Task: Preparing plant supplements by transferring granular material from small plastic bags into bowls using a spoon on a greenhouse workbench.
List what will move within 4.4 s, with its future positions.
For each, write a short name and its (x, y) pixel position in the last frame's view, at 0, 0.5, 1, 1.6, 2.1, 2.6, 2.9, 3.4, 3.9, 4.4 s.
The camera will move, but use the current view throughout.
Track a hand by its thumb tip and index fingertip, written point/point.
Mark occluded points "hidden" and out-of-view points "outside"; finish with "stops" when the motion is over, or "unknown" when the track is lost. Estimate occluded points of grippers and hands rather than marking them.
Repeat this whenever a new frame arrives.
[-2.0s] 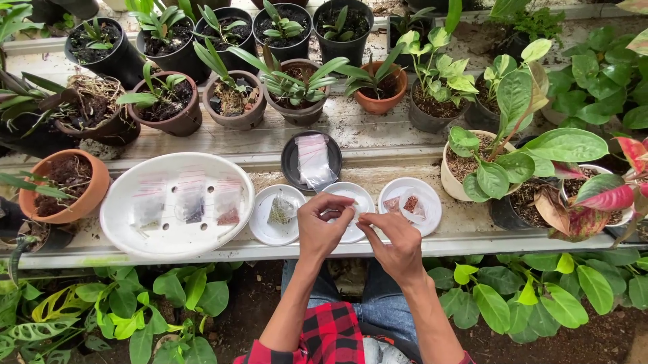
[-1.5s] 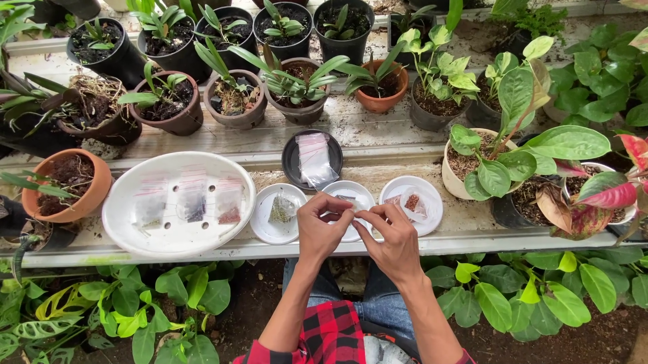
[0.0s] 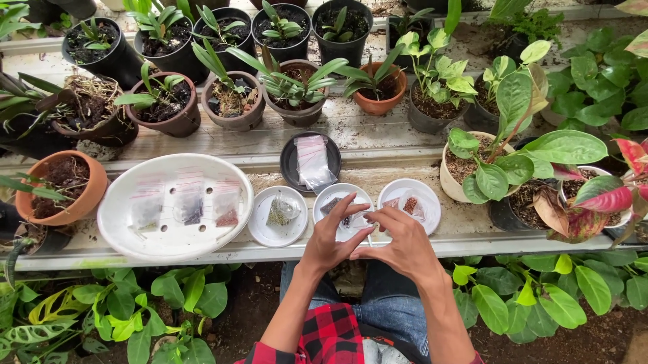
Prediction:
small clear zip bag: (359, 219) (358, 227) (345, 217) (349, 213) (352, 215) (358, 217) (367, 220) (366, 216) (370, 218) (382, 218)
white plastic spoon: (369, 237) (369, 237) (369, 237) (374, 238) (442, 218) (438, 201) (438, 201) (446, 202) (462, 209) (466, 207)
left hand: (370, 229)/(354, 192) (377, 246)/(369, 203) (361, 235)/(345, 196) (361, 228)/(349, 193) (367, 227)/(356, 201) (375, 231)/(357, 197) (383, 234)/(369, 201) (384, 234)/(368, 197) (387, 234)/(375, 201) (399, 229)/(388, 204)
right hand: (352, 251)/(367, 219) (349, 261)/(360, 230) (382, 240)/(377, 227) (374, 232)/(369, 234) (427, 217)/(426, 215) (427, 201)/(429, 199) (423, 202)/(426, 198) (430, 204)/(432, 201) (446, 209)/(448, 206) (443, 210)/(447, 206)

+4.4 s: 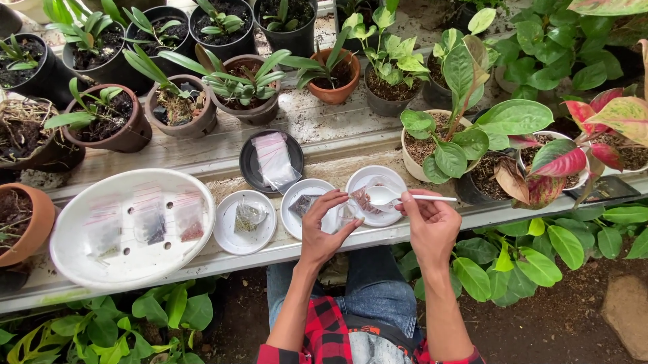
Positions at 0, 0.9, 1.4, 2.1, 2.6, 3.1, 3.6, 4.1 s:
white plastic spoon: (411, 196) (400, 187) (391, 191) (404, 189) (419, 194) (385, 208) (397, 190) (392, 190)
right hand: (403, 196)/(407, 191) (397, 188)/(398, 185) (389, 190)/(389, 185) (399, 191)/(401, 186) (411, 193)/(415, 189) (377, 208)/(377, 205) (395, 192)/(396, 188) (389, 193)/(390, 188)

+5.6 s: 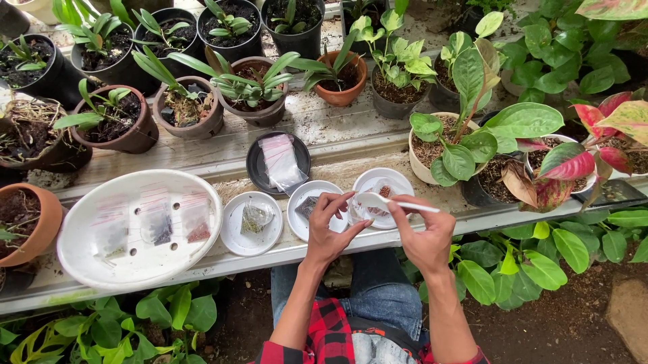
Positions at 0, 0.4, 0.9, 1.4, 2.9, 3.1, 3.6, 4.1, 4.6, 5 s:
white plastic spoon: (396, 203) (419, 189) (398, 192) (398, 191) (402, 200) (391, 206) (409, 192) stops
right hand: (390, 204)/(391, 199) (415, 189)/(417, 186) (397, 194)/(398, 190) (397, 195)/(398, 190) (393, 202)/(396, 195) (384, 207)/(384, 202) (406, 192)/(409, 189) (399, 191)/(400, 187) stops

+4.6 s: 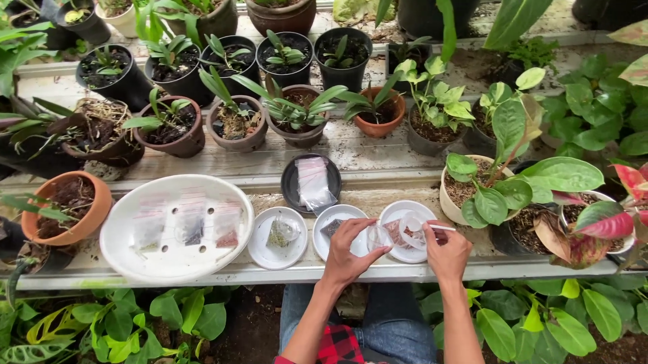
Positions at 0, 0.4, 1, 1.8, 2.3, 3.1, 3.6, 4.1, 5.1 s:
white plastic spoon: (428, 225) (431, 227) (438, 229) (453, 231) (438, 232) (426, 227) (426, 227) (436, 228) (440, 232)
right hand: (426, 228)/(429, 224) (429, 228)/(430, 225) (434, 230)/(436, 226) (445, 229)/(448, 225) (428, 232)/(431, 226) (424, 228)/(425, 225) (424, 229)/(424, 225) (432, 231)/(433, 226) (432, 231)/(436, 226)

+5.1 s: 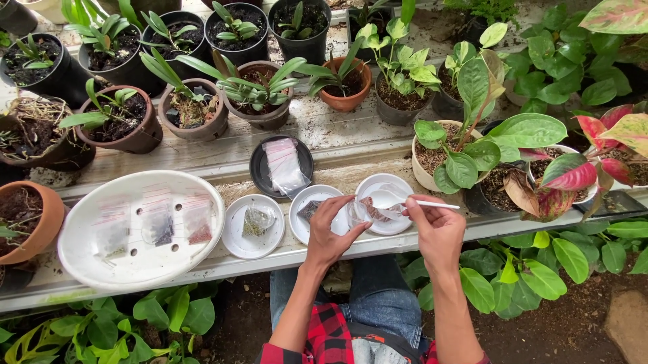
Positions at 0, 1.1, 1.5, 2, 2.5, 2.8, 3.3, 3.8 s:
white plastic spoon: (413, 202) (400, 198) (403, 199) (410, 200) (424, 202) (421, 200) (405, 202) (406, 199)
right hand: (405, 202)/(409, 197) (401, 201)/(400, 197) (401, 201)/(403, 197) (407, 202)/(408, 197) (419, 201)/(421, 197) (415, 199)/(418, 194) (395, 205)/(397, 199) (405, 200)/(406, 195)

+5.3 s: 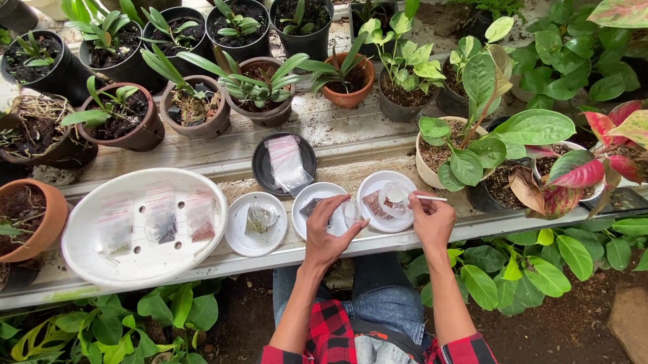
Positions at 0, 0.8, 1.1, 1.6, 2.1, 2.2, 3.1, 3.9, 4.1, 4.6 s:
right hand: (412, 199)/(414, 194) (403, 200)/(406, 192) (400, 200)/(402, 196) (405, 198)/(406, 193) (404, 199)/(404, 194) (404, 200)/(405, 194) (420, 200)/(422, 195) (396, 200)/(398, 196) (417, 194)/(419, 191) (404, 200)/(404, 197)

